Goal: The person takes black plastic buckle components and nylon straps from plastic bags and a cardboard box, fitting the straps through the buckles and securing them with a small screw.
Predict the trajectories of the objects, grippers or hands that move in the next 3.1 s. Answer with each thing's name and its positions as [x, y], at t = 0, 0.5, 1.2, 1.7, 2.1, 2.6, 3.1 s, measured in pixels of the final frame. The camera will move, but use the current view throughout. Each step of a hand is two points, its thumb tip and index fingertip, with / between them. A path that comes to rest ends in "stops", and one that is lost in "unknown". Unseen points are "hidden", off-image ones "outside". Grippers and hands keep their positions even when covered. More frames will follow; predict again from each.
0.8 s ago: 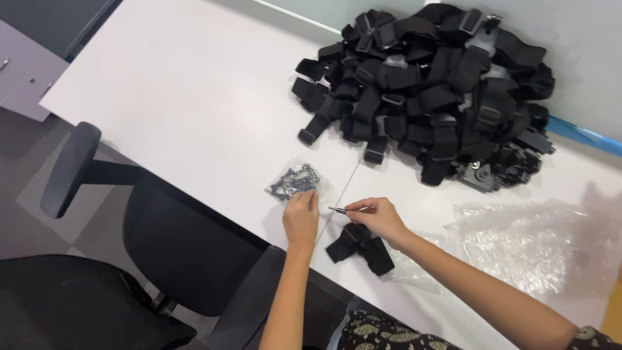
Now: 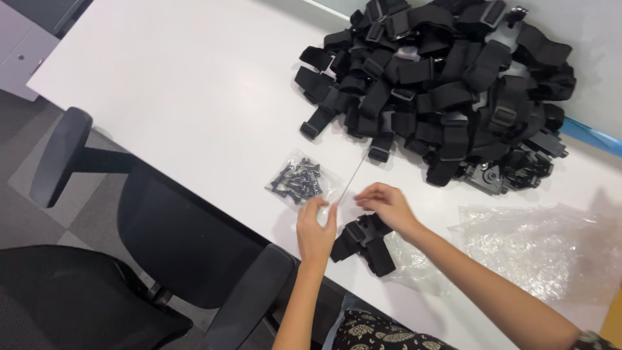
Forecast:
black strap with plastic buckle mount: [364, 239] [379, 242] [396, 261] [450, 230] [494, 200] [506, 181] [596, 183]
left hand: [335, 206]/[326, 203] [378, 247]/[356, 229] [412, 276]/[398, 243] [454, 249]/[432, 212] [490, 225]/[475, 202] [522, 198]/[496, 173] outside/[612, 165]
right hand: [365, 202]/[362, 197] [392, 243]/[390, 240] [420, 235]/[389, 242] [486, 220]/[471, 190] [538, 193]/[524, 156] [579, 181]/[576, 172] outside/[581, 182]

